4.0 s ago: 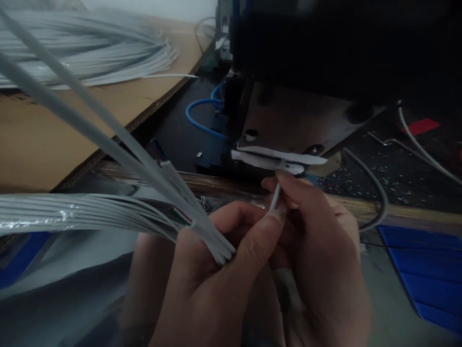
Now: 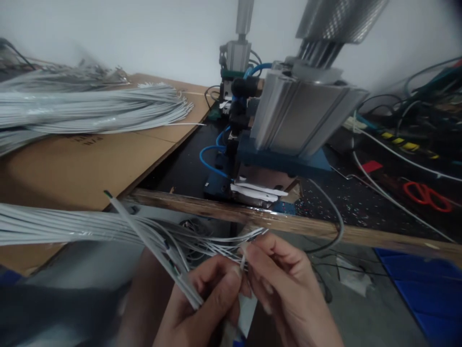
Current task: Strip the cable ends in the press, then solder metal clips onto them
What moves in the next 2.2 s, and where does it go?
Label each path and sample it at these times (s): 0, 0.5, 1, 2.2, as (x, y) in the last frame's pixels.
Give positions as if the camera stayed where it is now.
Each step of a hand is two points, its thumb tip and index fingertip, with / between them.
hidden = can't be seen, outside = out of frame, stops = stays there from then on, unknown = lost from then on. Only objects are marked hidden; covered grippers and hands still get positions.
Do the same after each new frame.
grey cable: (243, 260) (247, 252) (258, 228) (261, 220)
right hand: (243, 246)/(247, 270) (252, 225)/(244, 236) (252, 206)/(256, 227) (258, 200)/(258, 215)

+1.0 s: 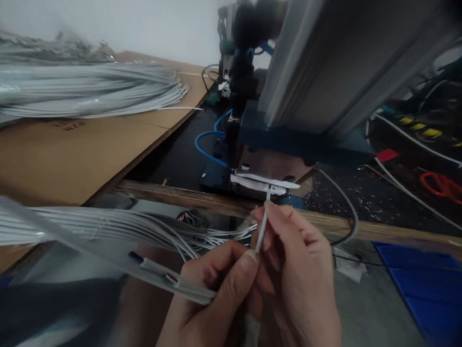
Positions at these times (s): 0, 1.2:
grey cable: (263, 227) (266, 218)
right hand: (256, 201)/(260, 225) (263, 194)/(263, 211)

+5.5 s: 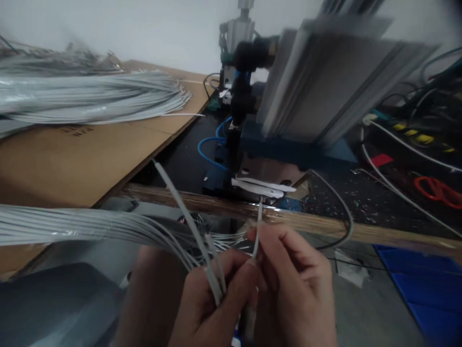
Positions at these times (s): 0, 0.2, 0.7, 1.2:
bunch of grey cables: (209, 265) (222, 253) (222, 247) (226, 241)
grey cable: (258, 236) (265, 223) (265, 219) (267, 217)
left hand: (261, 254)/(258, 309) (265, 239)/(268, 283) (266, 232)/(282, 263) (268, 225)/(289, 252)
right hand: (255, 223)/(248, 242) (258, 206)/(261, 230) (265, 203)/(261, 223) (268, 199)/(266, 220)

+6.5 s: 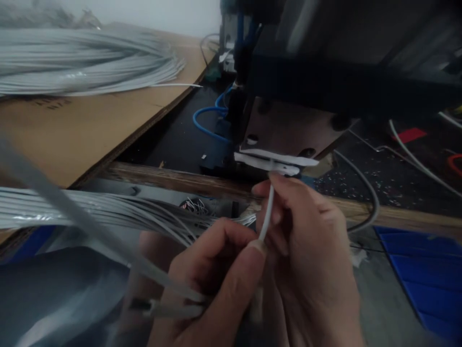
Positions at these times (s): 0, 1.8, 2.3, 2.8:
bunch of grey cables: (170, 289) hidden hidden (181, 280)
right hand: (265, 167)/(262, 194) (276, 171)/(269, 202) stops

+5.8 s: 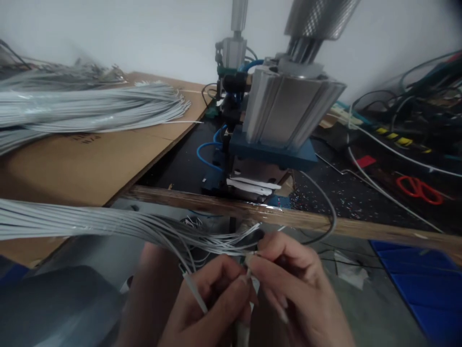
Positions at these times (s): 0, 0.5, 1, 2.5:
grey cable: (249, 272) (247, 263) (250, 239) (256, 219)
right hand: (246, 261)/(263, 283) (247, 251)/(254, 275) (242, 221)/(246, 233) (248, 198)/(253, 215)

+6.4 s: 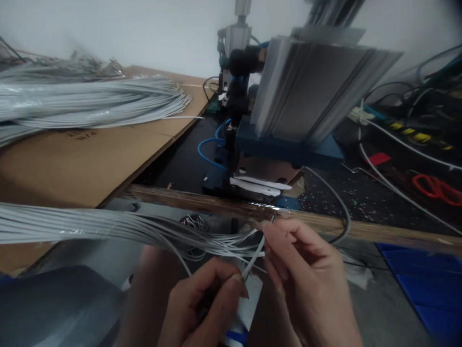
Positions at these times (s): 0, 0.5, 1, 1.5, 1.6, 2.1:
grey cable: (253, 258) (250, 252) (256, 225) (262, 215) (264, 215) (258, 212)
right hand: (263, 222)/(266, 246) (255, 222)/(259, 251) (255, 204)/(253, 225) (263, 193)/(259, 208) (263, 193)/(259, 207) (261, 192)/(255, 204)

